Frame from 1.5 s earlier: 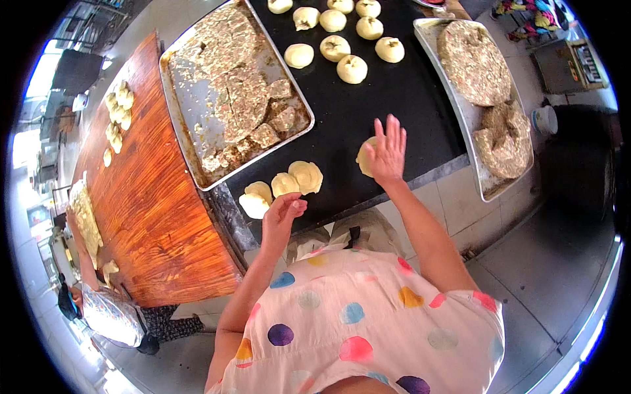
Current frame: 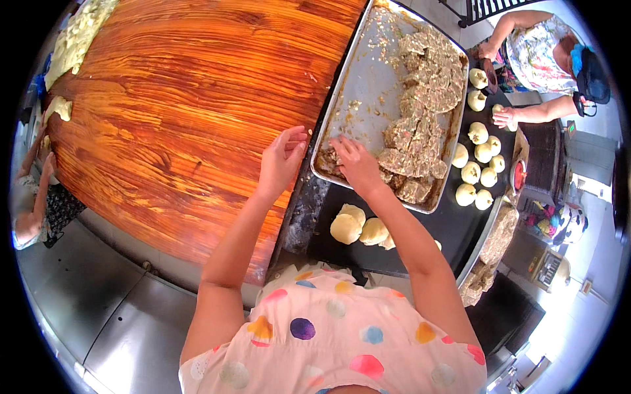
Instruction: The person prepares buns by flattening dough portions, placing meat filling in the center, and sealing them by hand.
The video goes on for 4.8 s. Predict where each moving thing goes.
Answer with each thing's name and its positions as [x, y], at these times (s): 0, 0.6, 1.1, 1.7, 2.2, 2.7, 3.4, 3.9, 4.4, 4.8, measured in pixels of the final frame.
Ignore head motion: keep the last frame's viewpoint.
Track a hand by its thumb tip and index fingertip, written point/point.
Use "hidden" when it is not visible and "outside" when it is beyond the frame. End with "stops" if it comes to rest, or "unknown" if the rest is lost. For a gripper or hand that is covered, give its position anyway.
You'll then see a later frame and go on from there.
ball of meat filling: [335, 158] [352, 122] [349, 133] [350, 138] [357, 140] [349, 145] [340, 150] [345, 143] [356, 148] [363, 142]
left hand: [302, 144]/[302, 129] [301, 150]/[303, 138] [302, 147]/[307, 137] [333, 151]/[336, 144] [353, 115]/[369, 121] [350, 113]/[364, 123] [333, 124]/[350, 135] [333, 120]/[350, 128] [346, 122]/[368, 130] [346, 127]/[370, 136]
right hand: [342, 166]/[333, 146] [345, 131]/[358, 104] [348, 157]/[339, 126] [352, 151]/[346, 134] [359, 142]/[368, 115] [355, 134]/[357, 129] [372, 187]/[384, 175] [367, 182]/[375, 170] [373, 153]/[381, 136] [356, 155]/[357, 145]

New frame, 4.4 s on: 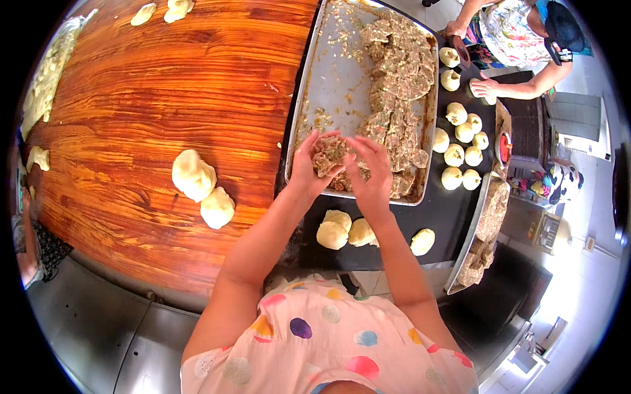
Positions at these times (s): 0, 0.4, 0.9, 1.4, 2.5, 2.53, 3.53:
ball of meat filling: [328, 155] [335, 148] [344, 139] hidden [329, 125] stops
chunk of meat filling: hidden hidden hidden hidden [385, 183] [385, 182] [348, 166]
left hand: [315, 130]/[338, 133] [316, 134]/[342, 139] [314, 116]/[350, 123] [312, 127]/[330, 134] [340, 151]/[342, 147] [341, 154]/[344, 150] [341, 143]/[358, 153]
right hand: [346, 160]/[352, 140] [328, 165]/[328, 153] [355, 130]/[348, 123] [325, 145]/[323, 140] [376, 189]/[395, 176] [376, 189]/[395, 176] [387, 191]/[398, 173]

